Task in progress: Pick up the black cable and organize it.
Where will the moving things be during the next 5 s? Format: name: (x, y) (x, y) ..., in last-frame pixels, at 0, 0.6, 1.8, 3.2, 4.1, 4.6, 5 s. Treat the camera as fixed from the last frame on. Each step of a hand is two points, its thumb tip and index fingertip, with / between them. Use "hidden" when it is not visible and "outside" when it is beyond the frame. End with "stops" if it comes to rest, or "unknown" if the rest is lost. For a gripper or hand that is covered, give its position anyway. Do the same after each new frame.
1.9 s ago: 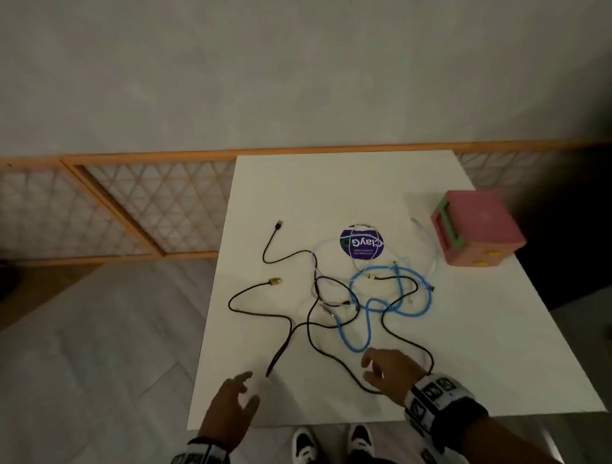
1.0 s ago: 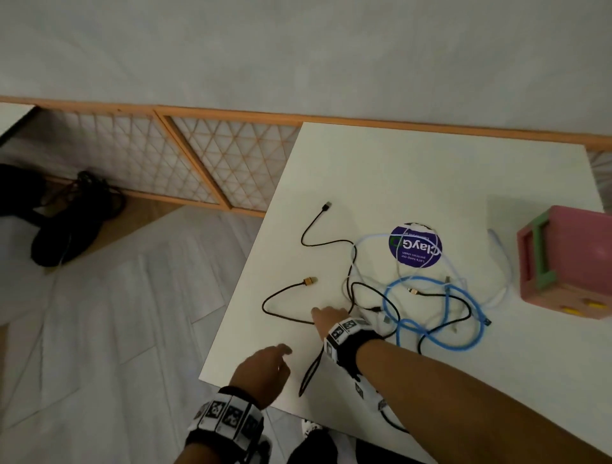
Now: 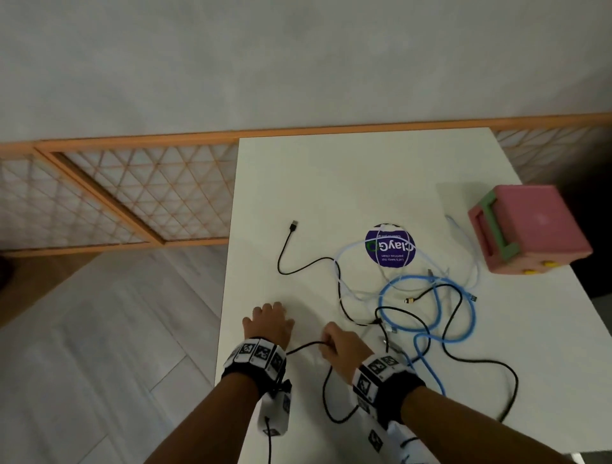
long black cable with gold plugs: (325, 385) (360, 376) (372, 273) (411, 302) (450, 353) (327, 311) (236, 305)
short black USB cable: (327, 258) (327, 258) (327, 258) (327, 258) (327, 258) (327, 258) (296, 283)
left hand: (290, 315)/(278, 310) (234, 270)/(223, 289) (342, 274)/(307, 242) (262, 265)/(252, 254) (260, 324)/(265, 349) (233, 290)/(235, 304) (222, 285)/(238, 300)
right hand: (320, 343)/(323, 343) (325, 305)/(332, 315) (357, 274)/(359, 273) (550, 318)/(547, 320) (529, 392)/(527, 418) (339, 267)/(326, 257) (303, 282)/(302, 279)

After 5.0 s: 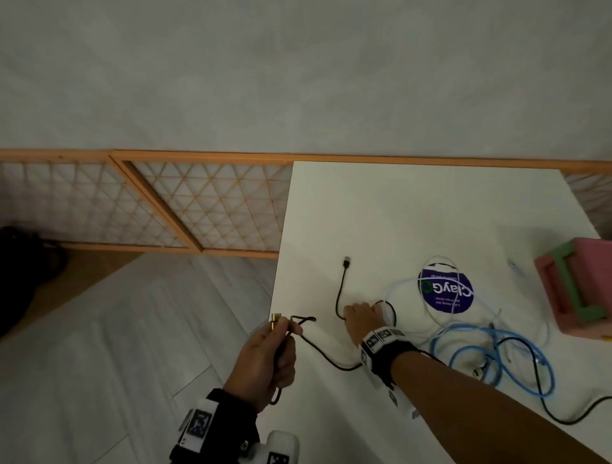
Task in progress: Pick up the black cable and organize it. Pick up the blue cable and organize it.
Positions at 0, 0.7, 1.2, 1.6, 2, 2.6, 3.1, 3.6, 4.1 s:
long black cable with gold plugs: (339, 367) outside (522, 427) (451, 401) outside (529, 463) (518, 444) (486, 426) (521, 461)
short black USB cable: (341, 316) (365, 354) (386, 323) (388, 271) (404, 297) (396, 390) (394, 423) (406, 398) (383, 370)
white cable: (443, 292) (443, 292) (443, 292) (443, 292) (443, 292) (443, 292) (449, 302) (493, 321) (405, 328)
left hand: (285, 319)/(300, 337) (362, 275)/(382, 302) (297, 260)/(301, 296) (453, 320)/(457, 339) (374, 303)/(390, 322) (320, 305)/(331, 325) (331, 322)/(344, 346) (448, 323)/(457, 334) (317, 276)/(330, 300)
right hand: (351, 316)/(349, 313) (411, 392)/(379, 351) (505, 346)/(522, 364) (445, 352)/(436, 348) (507, 419)/(504, 431) (557, 436)/(532, 415) (477, 368)/(482, 366) (450, 335)/(459, 349) (480, 360)/(504, 378)

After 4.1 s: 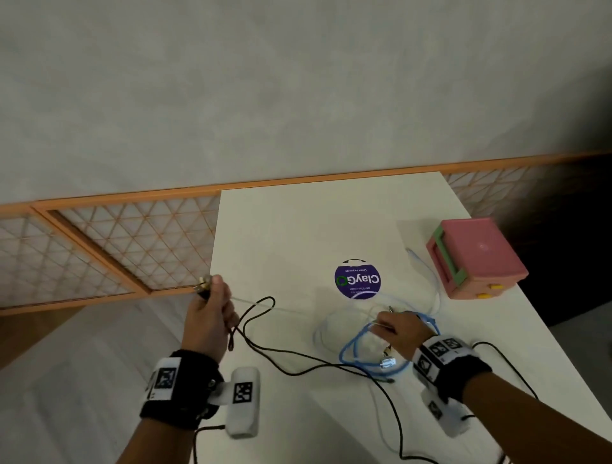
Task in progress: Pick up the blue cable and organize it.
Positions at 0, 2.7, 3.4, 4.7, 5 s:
long black cable with gold plugs: (382, 390) (407, 406) (395, 404) (392, 409) (343, 362)
short black USB cable: (292, 352) (282, 352) (295, 373) (283, 341) (300, 370)
blue network cable: (368, 352) (408, 357) (395, 327) (322, 358) (332, 369)
white cable: (306, 312) (332, 343) (315, 341) (298, 346) (511, 397)
left hand: (213, 275)/(224, 293) (181, 300)/(178, 335) (243, 281)/(241, 302) (180, 285)/(194, 303) (293, 304)/(276, 323)
right hand: (370, 327)/(385, 336) (410, 350)/(424, 349) (404, 277)/(411, 280) (373, 360)/(388, 373) (345, 334)/(353, 341)

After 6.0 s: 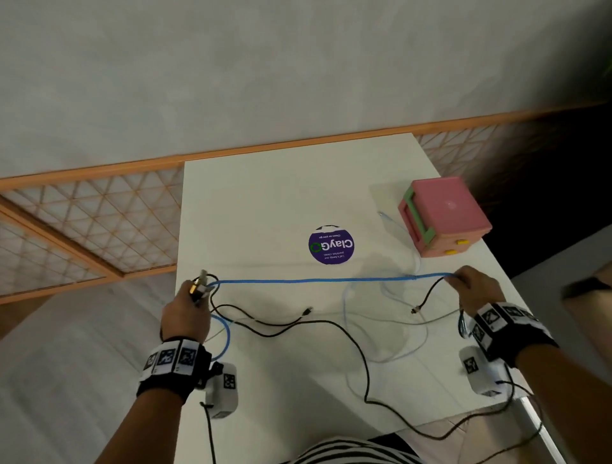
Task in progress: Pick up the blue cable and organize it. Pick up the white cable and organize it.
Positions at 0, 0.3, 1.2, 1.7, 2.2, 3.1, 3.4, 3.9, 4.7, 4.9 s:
long black cable with gold plugs: (366, 368) (364, 371) (365, 367) (370, 359) (371, 356) (353, 354) (314, 317) (359, 387) (368, 345) (370, 356)
short black USB cable: (258, 320) (266, 322) (253, 327) (258, 323) (283, 326) (268, 328) (278, 320) (288, 308) (279, 313) (294, 306)
blue network cable: (330, 280) (328, 287) (339, 300) (336, 298) (341, 300) (283, 305) (280, 301) (287, 324) (311, 288) (310, 286)
thin pale blue cable: (382, 330) (382, 330) (382, 330) (378, 316) (388, 285) (371, 272) (291, 230) (372, 264) (329, 239) (305, 256)
left hand: (204, 292)/(200, 289) (223, 288)/(216, 273) (119, 292)/(122, 299) (149, 282)/(156, 287) (227, 251)/(234, 256) (217, 281)/(223, 282) (224, 254)/(241, 255) (238, 233)/(240, 256) (234, 240)/(228, 259) (300, 243)/(301, 267)
right hand: (447, 277)/(455, 285) (418, 263)/(421, 267) (452, 291)/(449, 280) (410, 277)/(414, 275) (374, 244)/(375, 240) (323, 285)/(326, 286) (293, 240)/(290, 250) (267, 271)/(270, 277) (348, 241)/(348, 254) (308, 247)/(304, 252)

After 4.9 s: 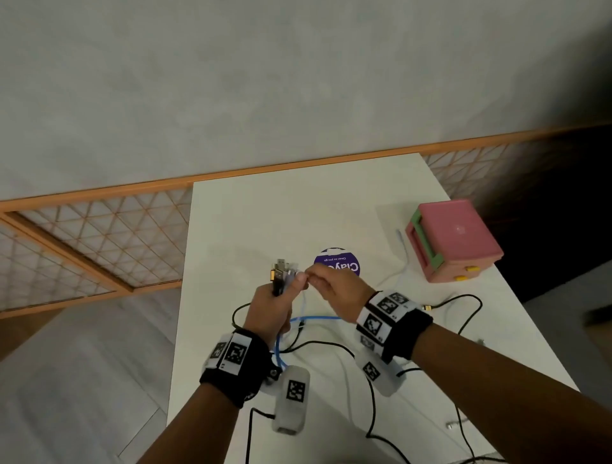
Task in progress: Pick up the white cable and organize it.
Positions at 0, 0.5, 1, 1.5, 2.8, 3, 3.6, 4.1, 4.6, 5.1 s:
long black cable with gold plugs: (373, 397) (376, 395) (376, 401) (372, 397) (278, 322) (265, 317) (396, 405) (325, 306) (347, 322) (364, 354)
short black USB cable: (295, 340) (289, 349) (277, 346) (266, 347) (267, 343) (257, 351) (307, 335) (298, 321) (312, 316) (324, 312)
blue network cable: (311, 319) (318, 318) (340, 322) (333, 322) (239, 331) (255, 333) (307, 344) (282, 297) (309, 323) (317, 324)
white cable: (376, 364) (380, 363) (394, 369) (383, 369) (259, 326) (308, 317) (347, 406) (306, 299) (323, 336) (341, 377)
thin pale blue cable: (306, 287) (304, 292) (320, 299) (308, 284) (221, 330) (227, 329) (263, 310) (292, 295) (305, 317) (305, 317)
left hand: (302, 274)/(302, 298) (223, 260)/(230, 264) (217, 268)/(225, 272) (187, 283)/(187, 303) (26, 322)/(33, 329) (58, 320)/(60, 343) (303, 274)/(293, 303) (232, 268)/(243, 282) (266, 288)/(276, 302) (282, 290)/(291, 305)
right hand: (310, 277)/(306, 281) (362, 319)/(375, 327) (445, 310)/(457, 321) (473, 338)/(476, 323) (359, 315)/(382, 321) (374, 301)/(398, 309) (293, 294)/(296, 290) (337, 319)/(360, 323) (338, 329)/(336, 290) (366, 274)/(342, 282)

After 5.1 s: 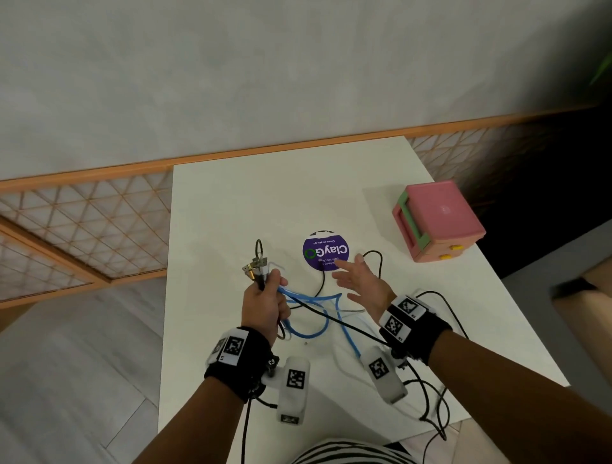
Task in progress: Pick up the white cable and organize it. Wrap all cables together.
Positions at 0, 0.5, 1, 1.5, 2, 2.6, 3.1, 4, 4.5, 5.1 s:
long black cable with gold plugs: (359, 331) (325, 309) (353, 321) (392, 336) (378, 352) (468, 339) (357, 350) (320, 362) (388, 302) (313, 381)
short black USB cable: (318, 292) (323, 289) (301, 299) (305, 297) (311, 291) (318, 287) (246, 299) (288, 304) hidden hidden
blue network cable: (311, 304) (306, 304) (291, 294) (276, 291) (287, 301) (275, 317) (281, 295) (296, 276) (310, 253) (286, 261)
white cable: (337, 354) (339, 352) (301, 332) (293, 332) (294, 330) (299, 323) (304, 318) (364, 281) (355, 274) (354, 270)
thin pale blue cable: (298, 298) (301, 299) (363, 343) (356, 341) (351, 345) (330, 325) (313, 308) (350, 323) hidden hidden
left hand: (274, 272)/(284, 286) (278, 275)/(287, 290) (237, 268)/(246, 282) (216, 274)/(225, 287) (241, 284)/(252, 295) (258, 287)/(271, 299) (201, 270)/(204, 291) (231, 260)/(235, 277) (254, 255)/(257, 277) (205, 248)/(218, 276)
right hand: (359, 254)/(334, 262) (319, 320)/(321, 311) (374, 333)/(383, 346) (427, 349)/(433, 359) (428, 368)/(416, 311) (279, 314)/(282, 314) (325, 301)/(327, 288) (366, 237)/(364, 237) (250, 271)/(252, 274) (240, 330)/(236, 273)

